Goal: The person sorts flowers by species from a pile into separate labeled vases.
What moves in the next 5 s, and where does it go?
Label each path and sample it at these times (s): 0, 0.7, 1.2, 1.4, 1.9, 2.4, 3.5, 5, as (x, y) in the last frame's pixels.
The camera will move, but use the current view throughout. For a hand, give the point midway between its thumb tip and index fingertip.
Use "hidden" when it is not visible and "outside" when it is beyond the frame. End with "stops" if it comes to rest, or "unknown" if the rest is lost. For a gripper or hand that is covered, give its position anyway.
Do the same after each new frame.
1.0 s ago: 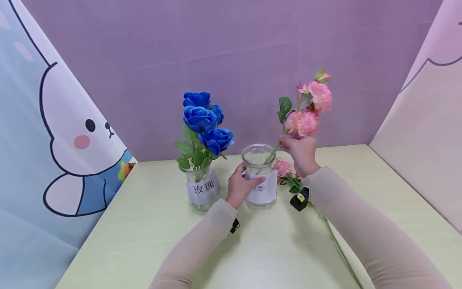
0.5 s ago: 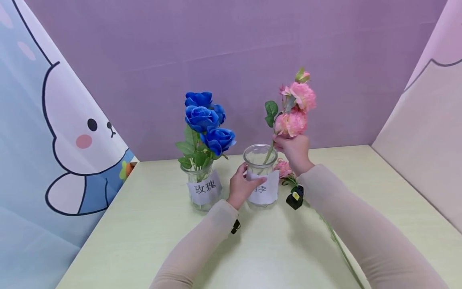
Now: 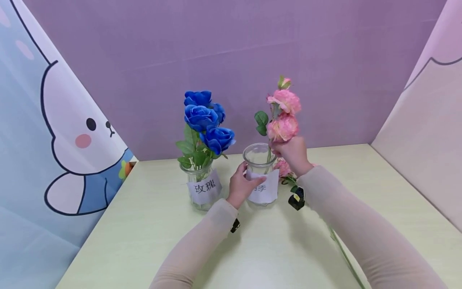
short pink rose stem with bud: (279, 123) (256, 135) stops
long pink rose stem with bud: (310, 200) (310, 200) (310, 200) (310, 200) (310, 200) (310, 200) (311, 194) (351, 180)
right hand: (272, 141) (280, 154) (304, 179) (319, 184) (338, 205) (326, 216) (310, 214) (325, 186)

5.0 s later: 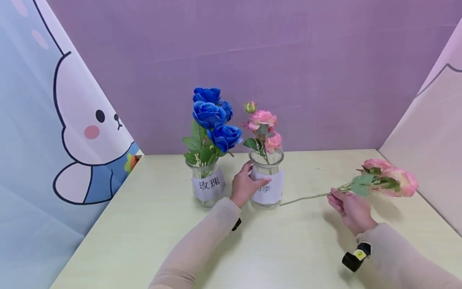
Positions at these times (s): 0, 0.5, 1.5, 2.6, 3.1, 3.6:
long pink rose stem with bud: (359, 185) (363, 164) (372, 114) (315, 112) (303, 115) (292, 120)
right hand: (330, 190) (335, 165) (328, 126) (291, 142) (283, 148) (279, 155)

